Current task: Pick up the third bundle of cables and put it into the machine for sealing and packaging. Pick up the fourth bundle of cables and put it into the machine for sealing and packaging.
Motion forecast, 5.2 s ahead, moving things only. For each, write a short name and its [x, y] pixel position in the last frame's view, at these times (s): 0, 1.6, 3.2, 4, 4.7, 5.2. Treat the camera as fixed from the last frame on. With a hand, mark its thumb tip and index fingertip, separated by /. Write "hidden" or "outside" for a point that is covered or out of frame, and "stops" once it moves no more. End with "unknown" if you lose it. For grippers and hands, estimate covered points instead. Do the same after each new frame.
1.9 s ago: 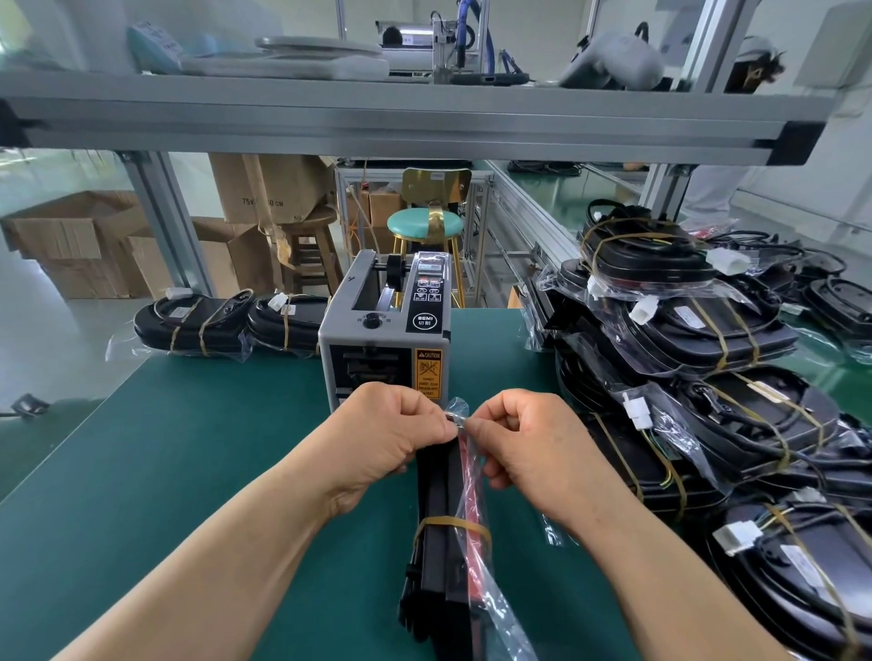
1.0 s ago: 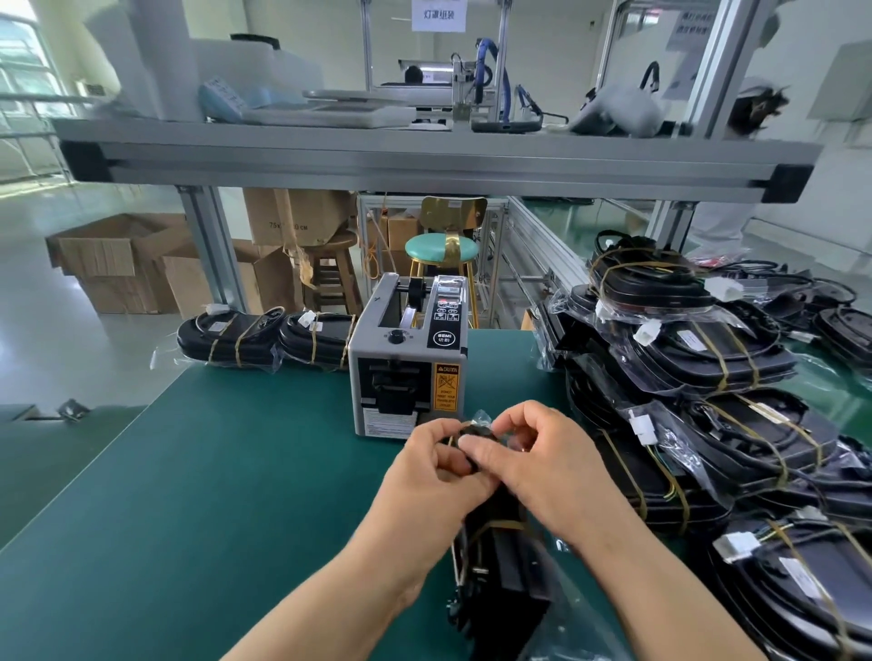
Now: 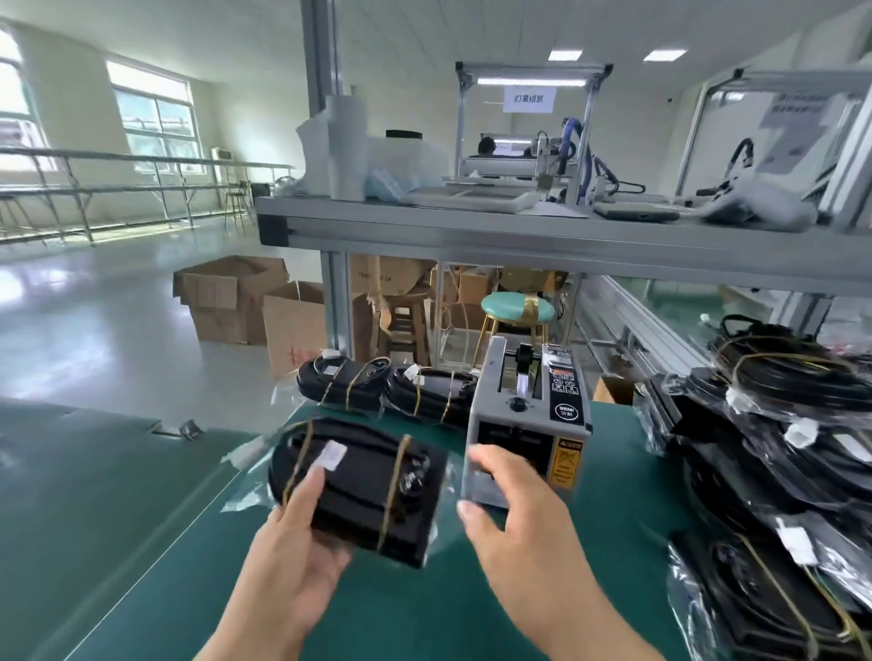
black cable bundle in plastic with yellow bands: [357, 488] [450, 445] stops
black cable bundle in plastic with yellow bands: outside outside [628, 577] [603, 569] [693, 581] [693, 576]
left hand: [327, 473]/[343, 464] [732, 516]/[727, 500] outside/[602, 539] [602, 426]/[622, 428] [530, 466]/[536, 474] [536, 452]/[537, 466]
right hand: [456, 494]/[460, 432] outside/[835, 541] [635, 643]/[635, 522] [631, 609]/[602, 519] [691, 549]/[717, 526] [699, 573]/[711, 524]

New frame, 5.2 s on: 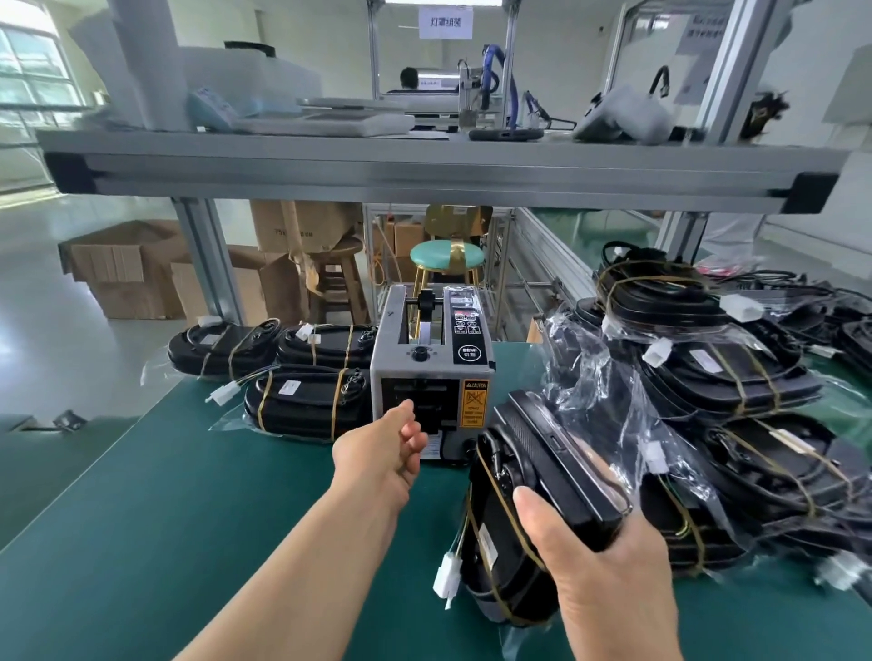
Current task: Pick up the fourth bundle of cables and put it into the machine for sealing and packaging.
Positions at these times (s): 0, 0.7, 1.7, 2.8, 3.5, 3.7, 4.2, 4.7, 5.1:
black cable bundle in plastic with yellow bands: [541, 504] [535, 512] [522, 531] [503, 535] [483, 503] [489, 515] [513, 595] [501, 576] [492, 584]
left hand: [414, 401]/[413, 416] [428, 396]/[426, 405] [510, 454]/[506, 474] [504, 486]/[479, 465] [493, 454]/[487, 424] [494, 483]/[497, 435] [550, 656]/[544, 526] outside/[537, 546] [414, 403]/[418, 419]
right hand: [517, 509]/[548, 454] [498, 514]/[534, 450] [470, 563]/[501, 466] [455, 576]/[484, 470] [446, 545]/[484, 444] [444, 554]/[494, 450] [560, 652]/[570, 549] [542, 633]/[545, 593] [512, 639]/[537, 591]

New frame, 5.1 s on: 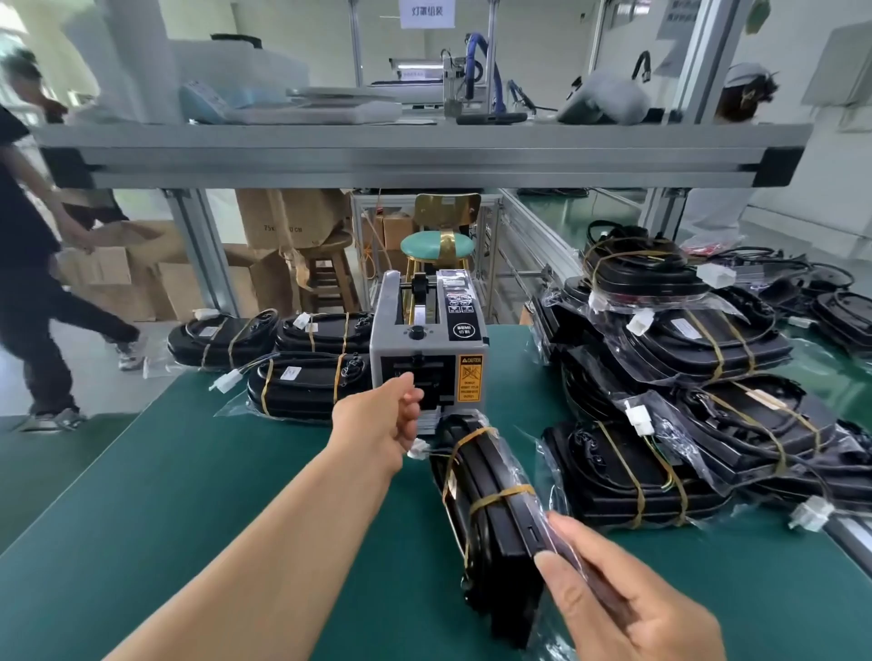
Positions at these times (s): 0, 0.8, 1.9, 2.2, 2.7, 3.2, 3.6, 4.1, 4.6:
left hand: [413, 380]/[417, 394] [410, 388]/[408, 393] [418, 378]/[420, 380] [408, 379]/[404, 379] [424, 375]/[418, 381] [408, 379]/[402, 378] [422, 381]/[424, 387] [427, 377]/[434, 376] [412, 388]/[419, 391]
right hand: [513, 573]/[534, 530] [520, 588]/[526, 537] [527, 586]/[539, 538] [529, 588]/[539, 535] [526, 586]/[534, 536] [527, 575]/[549, 517] [518, 585]/[526, 540] [529, 565]/[553, 514] [531, 578]/[536, 530]

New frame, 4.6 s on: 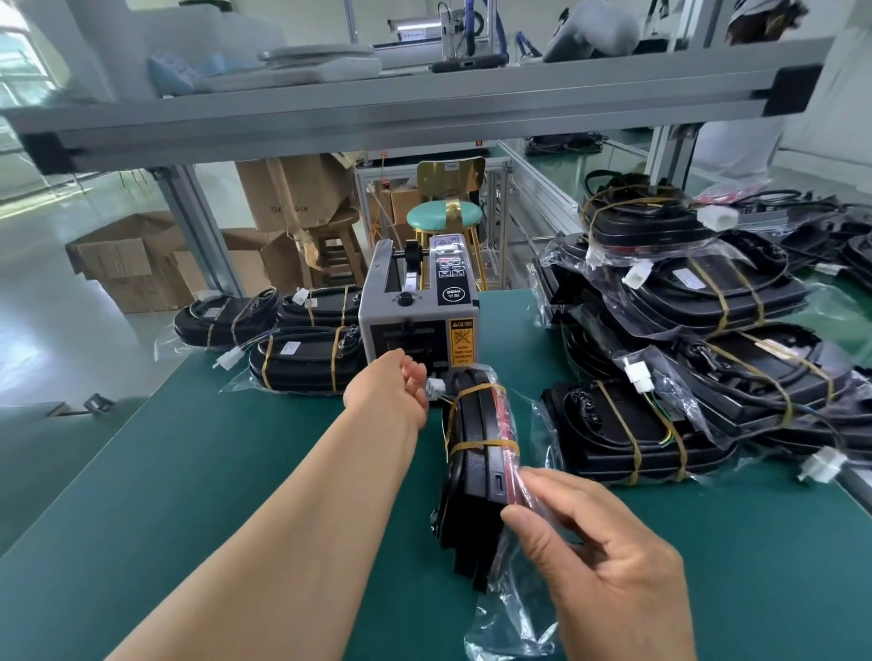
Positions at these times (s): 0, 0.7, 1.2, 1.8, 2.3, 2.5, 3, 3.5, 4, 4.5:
black cable bundle in plastic with yellow bands: [476, 473] [477, 475] [477, 473] [464, 481] [456, 481] [454, 482] [453, 479] [462, 475] [465, 471] [469, 486]
left hand: [405, 356]/[413, 359] [410, 342]/[408, 342] [426, 376]/[417, 388] [477, 470]/[470, 481] [472, 473]/[463, 485] [469, 474]/[459, 487] [475, 482]/[459, 469] [491, 494]/[469, 435] [495, 504]/[455, 451] [424, 398]/[428, 392]
right hand: [505, 532]/[512, 485] [508, 529]/[509, 479] [506, 524]/[505, 478] [491, 520]/[488, 476] [477, 523]/[477, 482] [478, 523]/[476, 481] [478, 520]/[480, 478] [498, 526]/[493, 486] [425, 397]/[466, 379] [421, 423]/[430, 384]

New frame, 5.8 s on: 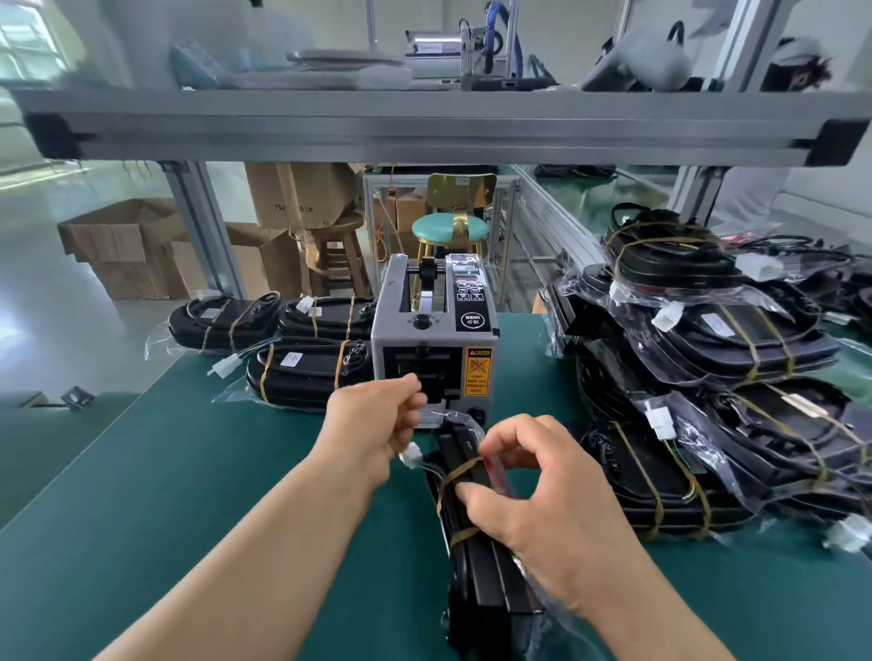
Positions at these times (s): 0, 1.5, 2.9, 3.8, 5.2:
black cable bundle in plastic with yellow bands: [485, 538] [493, 546] [490, 543] [474, 525] [510, 516]
left hand: [416, 380]/[424, 392] [469, 429]/[463, 446] [469, 430]/[461, 423] [442, 575]/[437, 464] [531, 475]/[524, 460]
right hand: [454, 495]/[478, 461] [473, 497]/[490, 450] [467, 490]/[494, 456] [589, 499]/[558, 424] [510, 578]/[517, 499]

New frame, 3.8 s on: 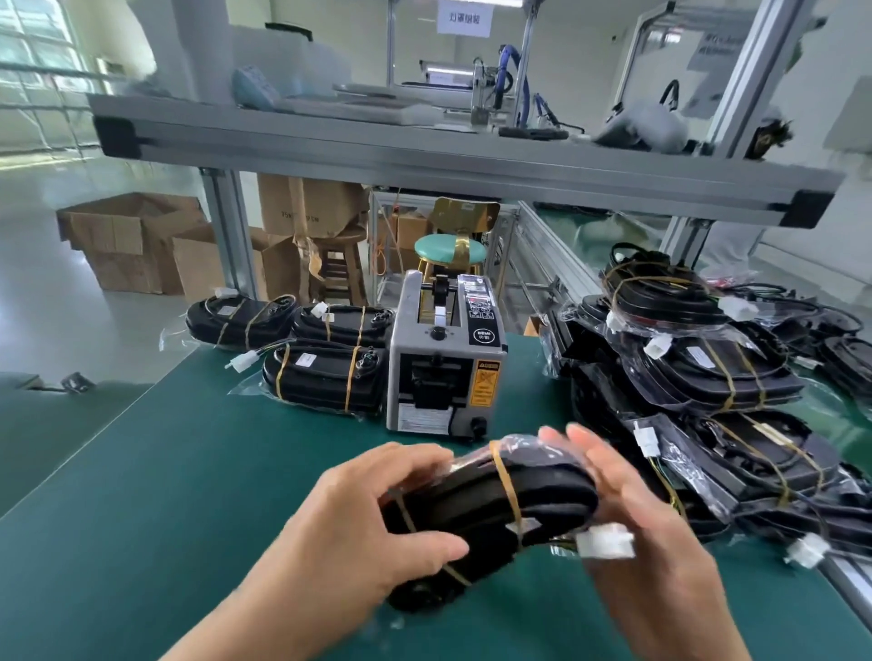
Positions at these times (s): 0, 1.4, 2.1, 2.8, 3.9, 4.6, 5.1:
black cable bundle in plastic with yellow bands: [488, 511] [517, 507] [503, 482] [525, 486] [529, 496] stops
left hand: [462, 549]/[458, 455] [537, 472]/[532, 458] [545, 522]/[531, 532] [432, 378]/[435, 387] [543, 487]/[531, 496] [545, 488]/[530, 492] [539, 486]/[513, 484]
right hand: [589, 491]/[560, 431] [514, 563]/[522, 494] [486, 564]/[536, 475] [482, 569]/[536, 487] [500, 572]/[539, 482] stops

